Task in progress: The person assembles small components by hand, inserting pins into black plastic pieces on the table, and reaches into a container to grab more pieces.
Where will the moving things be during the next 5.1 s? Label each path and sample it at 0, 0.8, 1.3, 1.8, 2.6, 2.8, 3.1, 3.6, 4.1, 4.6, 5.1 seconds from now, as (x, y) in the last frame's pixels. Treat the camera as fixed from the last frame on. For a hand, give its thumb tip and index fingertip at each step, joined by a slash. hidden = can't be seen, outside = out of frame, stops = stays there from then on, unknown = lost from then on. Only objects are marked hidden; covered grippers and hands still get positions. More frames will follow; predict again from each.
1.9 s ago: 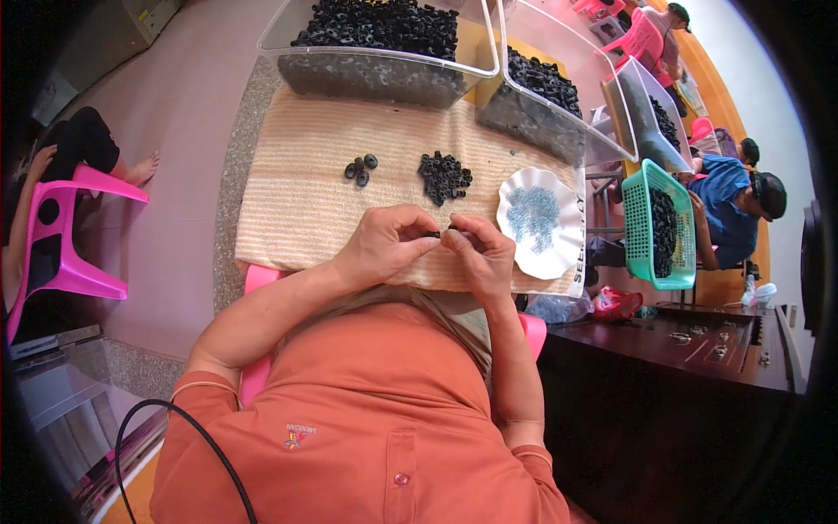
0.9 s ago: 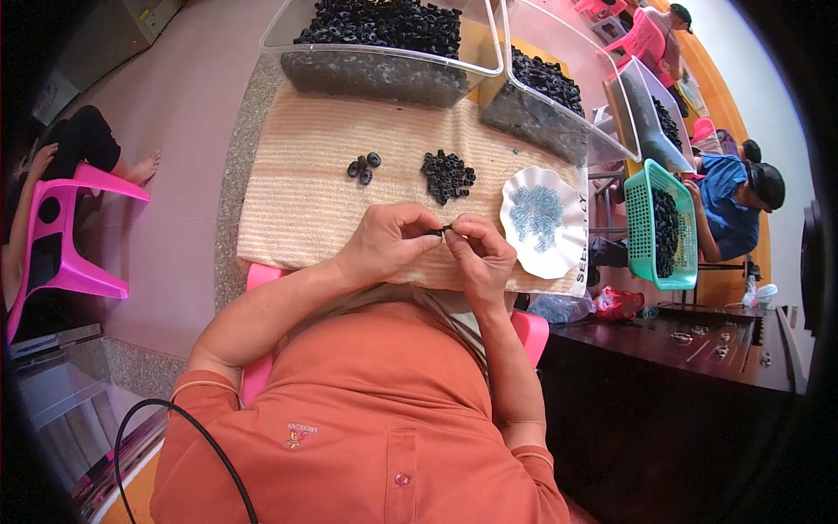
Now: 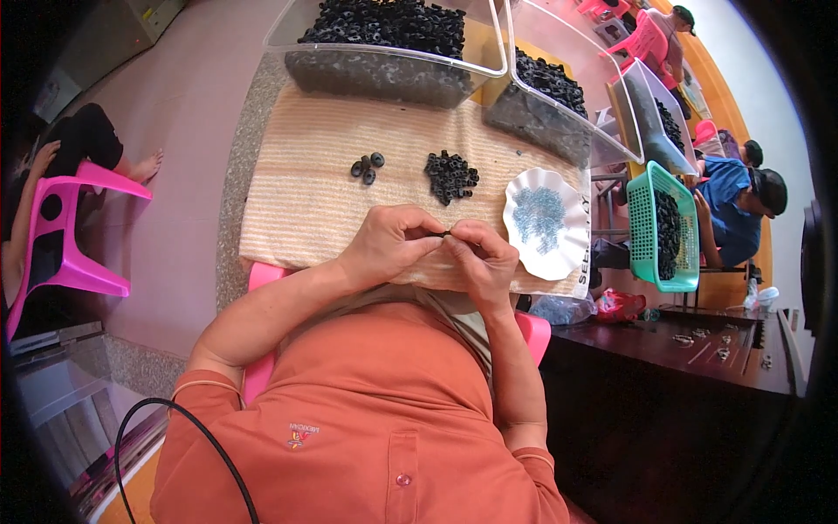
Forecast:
black oval plastic piece: (377, 160) (377, 160) (377, 160) (377, 160) (377, 160) (377, 160) (377, 160) (380, 162) (403, 188) (429, 219) (424, 229)
left hand: (433, 242)/(438, 231) (435, 247)/(432, 238) (435, 236)/(431, 224) (438, 241)/(431, 232) (502, 89)/(502, 77) (402, 121)/(400, 112) (374, 161)/(373, 150) (381, 166)/(385, 156) (409, 187)/(422, 179) (435, 227)/(438, 219) (436, 236)/(436, 230)
right hand: (448, 241)/(452, 232) (445, 245)/(445, 236) (433, 254)/(445, 220) (433, 249)/(448, 230) (447, 238)/(458, 222) (444, 236)/(448, 225) (441, 238)/(443, 231) (443, 239)/(444, 231) (504, 246)/(509, 237) (528, 241)/(530, 232) (525, 237)/(524, 235)

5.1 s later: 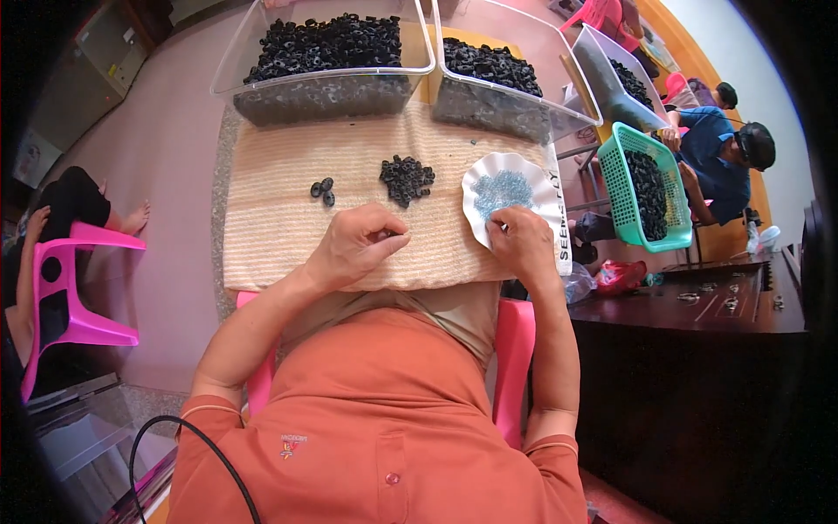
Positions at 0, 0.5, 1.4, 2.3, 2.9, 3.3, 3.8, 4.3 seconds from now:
black oval plastic piece: (386, 234) (384, 239) hidden hidden hidden hidden (493, 222) (472, 244)
left hand: (402, 239)/(401, 233) (403, 244)/(402, 238) (425, 250)/(425, 244) (497, 226)/(492, 223) (501, 224)/(495, 222) (501, 225)/(494, 222) (495, 230)/(497, 220) (475, 251)/(478, 233)
right hand: (495, 224)/(495, 222) (500, 227)/(502, 218) (511, 228)/(518, 225) (507, 226)/(506, 219) (503, 226)/(500, 221) (508, 225)/(512, 220) (515, 224)/(518, 218) (481, 250)/(480, 244)

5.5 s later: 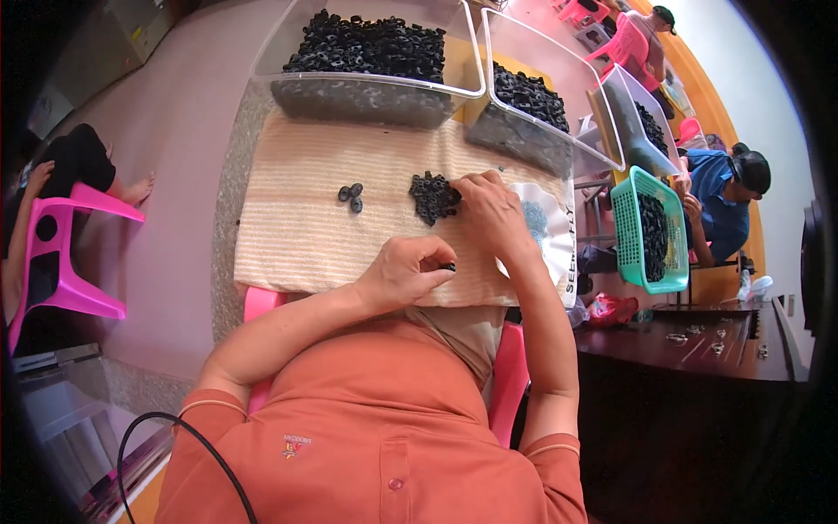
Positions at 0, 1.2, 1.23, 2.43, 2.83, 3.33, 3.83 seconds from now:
small black plastic insert: hidden (470, 224) (469, 225) (450, 256) hidden hidden hidden
left hand: (448, 273)/(449, 262) (442, 264)/(442, 254) (442, 264)/(442, 253) (442, 264)/(442, 253) (441, 269)/(442, 258) (438, 277)/(437, 272) (437, 266)/(436, 251)
right hand: (468, 203)/(456, 185) (471, 231)/(474, 225) (469, 232)/(472, 226) (450, 264)/(452, 256) (450, 267)/(452, 261) (449, 276)/(451, 271) (447, 265)/(447, 254)

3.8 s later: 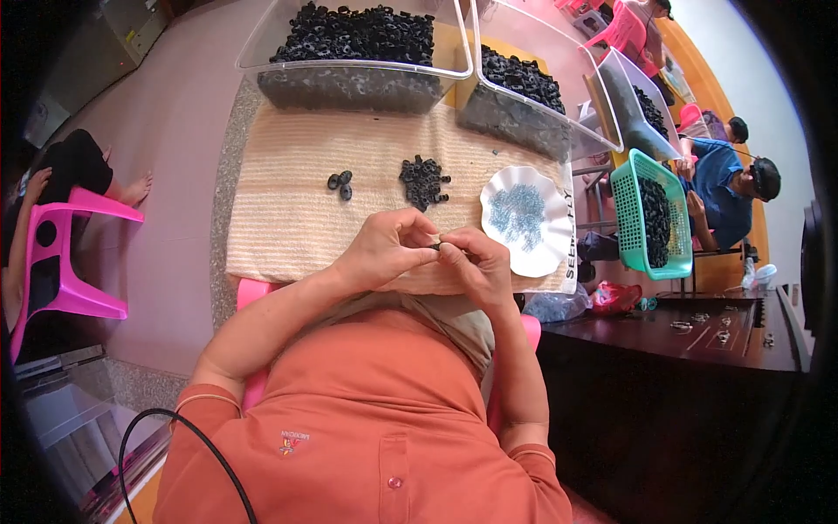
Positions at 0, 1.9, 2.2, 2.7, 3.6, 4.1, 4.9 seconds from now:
black oval plastic piece: (346, 177) (346, 177) (346, 177) (346, 180) (402, 204) (411, 217) (412, 225)
left hand: (431, 253)/(430, 237) (378, 133)/(377, 126) (342, 175)/(344, 161) (342, 182)/(349, 168) (395, 212)/(407, 201) (406, 224)/(412, 213) (410, 232)/(414, 222)
right hand: (441, 252)/(441, 240) (433, 247)/(437, 235) (431, 250)/(434, 240) (432, 249)/(434, 239) (509, 264)/(509, 245) (504, 253)/(515, 235) (498, 247)/(506, 232)

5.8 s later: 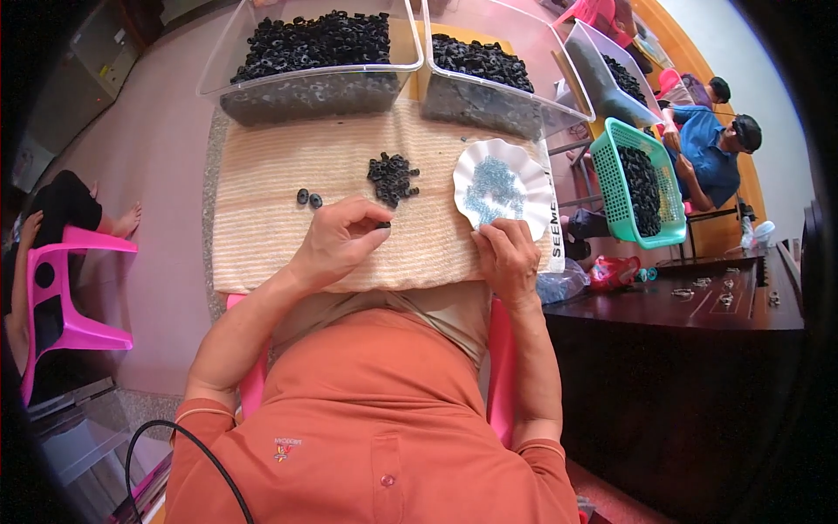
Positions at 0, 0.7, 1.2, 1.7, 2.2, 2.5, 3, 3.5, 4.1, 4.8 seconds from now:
black oval plastic piece: (382, 225) (382, 228) (384, 230) (385, 231) (386, 231) (387, 232) (398, 238) (401, 248) (405, 253) (402, 245)
left hand: (384, 234)/(386, 223) (383, 235)/(386, 225) (384, 236)/(385, 226) (386, 239)/(389, 230) (386, 241)/(387, 231) (385, 241)/(388, 233) (394, 244)/(400, 233) (399, 257)/(401, 239) (401, 264)/(404, 245) (400, 255)/(399, 240)
right hand: (479, 234)/(484, 229) (485, 234)/(487, 230) (500, 225)/(503, 214) (492, 227)/(495, 218) (502, 214)/(507, 207) (500, 215)/(505, 208) (448, 233)/(455, 226) (412, 254)/(416, 247) (411, 238)/(414, 240) (428, 204)/(428, 198)

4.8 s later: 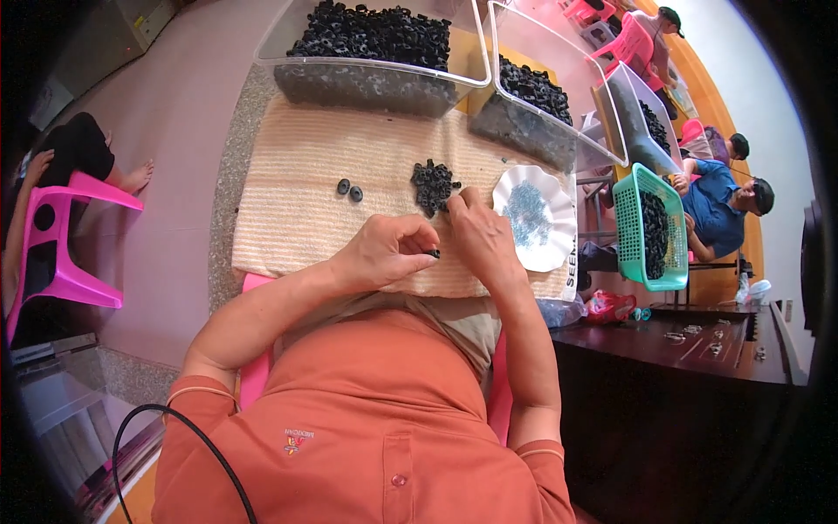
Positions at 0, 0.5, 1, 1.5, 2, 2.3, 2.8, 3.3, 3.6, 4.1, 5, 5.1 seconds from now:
small black plastic insert: (443, 207) (440, 215) (438, 224) (436, 234) (436, 238) (437, 239) (436, 238) (436, 238) (436, 238) hidden hidden hidden
left hand: (430, 262)/(432, 247) (429, 255)/(428, 244) (426, 250)/(424, 241) (425, 245)/(425, 233) (426, 249)/(426, 235) (424, 248)/(429, 236) (423, 246)/(428, 233) (423, 247)/(429, 235) (424, 248)/(430, 234) stops
right hand: (461, 217)/(461, 210) (458, 227)/(455, 222) (457, 229)/(454, 219) (438, 240)/(440, 236) (439, 242)/(443, 236) (439, 242)/(445, 237) (436, 243)/(441, 234) (440, 242)/(444, 234) (440, 242)/(444, 234) (437, 248)/(440, 239) (433, 249)/(436, 244) (432, 250)/(435, 245)

